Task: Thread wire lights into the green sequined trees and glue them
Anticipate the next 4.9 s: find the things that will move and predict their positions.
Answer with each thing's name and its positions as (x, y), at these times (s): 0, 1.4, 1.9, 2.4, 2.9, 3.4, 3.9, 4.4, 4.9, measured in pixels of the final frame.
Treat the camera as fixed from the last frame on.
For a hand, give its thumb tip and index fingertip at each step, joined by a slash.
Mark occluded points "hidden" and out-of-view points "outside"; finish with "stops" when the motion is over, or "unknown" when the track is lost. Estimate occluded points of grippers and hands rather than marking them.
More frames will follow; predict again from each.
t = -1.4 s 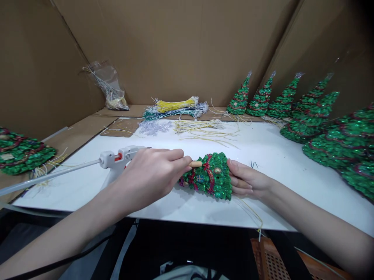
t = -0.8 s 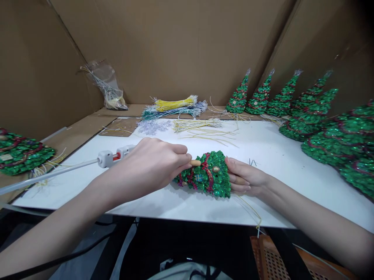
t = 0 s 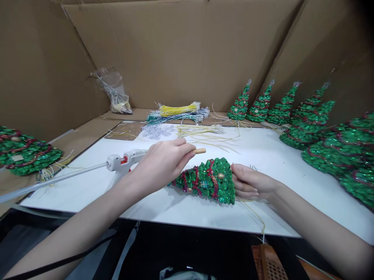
wooden-handled awl: (198, 152) (192, 158) (188, 159) (185, 159) stops
yellow and white wire light: hidden (217, 142) (205, 138) (181, 123) (180, 124) (173, 120) (199, 138) (197, 177) (193, 178)
left hand: (195, 154)/(197, 153) (194, 155)/(192, 156) (216, 142)/(217, 142) (207, 127)/(207, 134) (208, 129)/(207, 136) (192, 113)/(205, 128) (207, 154)/(210, 149) (194, 172)/(194, 174) (195, 179)/(196, 179)
right hand: (230, 165)/(248, 185) (229, 149)/(229, 150) (220, 137)/(225, 141) (214, 139)/(214, 137) (215, 140)/(218, 148) (213, 145)/(210, 146) (220, 184)/(220, 171) (227, 209)/(218, 166) (229, 211)/(219, 164)

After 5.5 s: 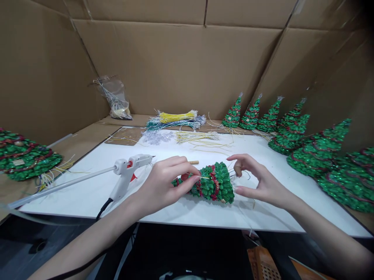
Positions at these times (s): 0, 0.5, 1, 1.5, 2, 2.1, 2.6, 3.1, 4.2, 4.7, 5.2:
yellow and white wire light: (198, 176) (193, 180) (199, 187) (204, 187) (207, 188) (207, 188) (164, 176) (203, 187) (196, 189) (202, 186) (195, 187)
left hand: (198, 177)/(199, 180) (191, 179)/(193, 184) (198, 187)/(200, 189) (201, 188)/(204, 189) (203, 189)/(202, 191) (203, 189)/(202, 192) (200, 189)/(212, 185) (201, 188)/(212, 184) (187, 191)/(196, 189) (198, 186)/(204, 188) unknown
right hand: (232, 188)/(228, 161) (230, 204)/(217, 165) (231, 204)/(221, 157) (238, 180)/(235, 188) (230, 180)/(229, 188) (230, 181)/(230, 188) (228, 178)/(226, 186) (228, 180)/(232, 185) (225, 180)/(226, 189) (227, 181)/(226, 189) (226, 181)/(231, 188)

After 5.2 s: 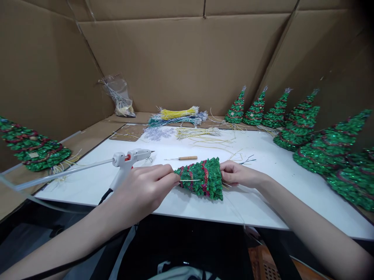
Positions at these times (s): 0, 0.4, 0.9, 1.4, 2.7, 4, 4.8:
yellow and white wire light: (190, 180) (195, 180) (189, 182) (188, 182) (250, 190) (261, 193) (260, 197)

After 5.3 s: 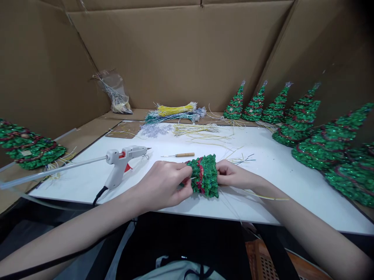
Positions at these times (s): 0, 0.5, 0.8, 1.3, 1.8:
green sequined tree with red garland: (200, 175) (202, 177) (200, 174) (189, 170) (186, 169)
yellow and white wire light: (257, 195) (254, 198) (251, 198) (236, 201) (235, 203)
left hand: (187, 181)/(183, 186) (187, 182)/(181, 187) (186, 176)/(181, 182) (171, 169)/(169, 176) (107, 192)/(103, 201)
right hand: (210, 182)/(212, 186) (211, 187)/(214, 190) (206, 183)/(215, 185) (198, 177)/(206, 181) (199, 179)/(206, 182)

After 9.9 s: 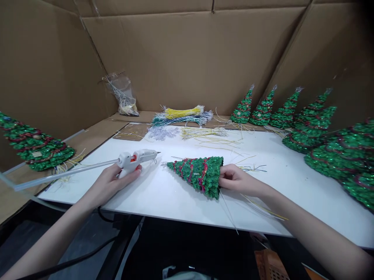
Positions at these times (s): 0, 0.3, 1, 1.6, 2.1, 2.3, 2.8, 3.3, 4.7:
green sequined tree with red garland: hidden (199, 174) (199, 176) (202, 175) (204, 175) (204, 175) (204, 175) (205, 175) (208, 174)
left hand: (143, 170)/(141, 166) (139, 171)/(135, 172) (86, 208)/(94, 210) (195, 172)/(207, 160) (202, 176)/(215, 159) (205, 177)/(215, 159) stops

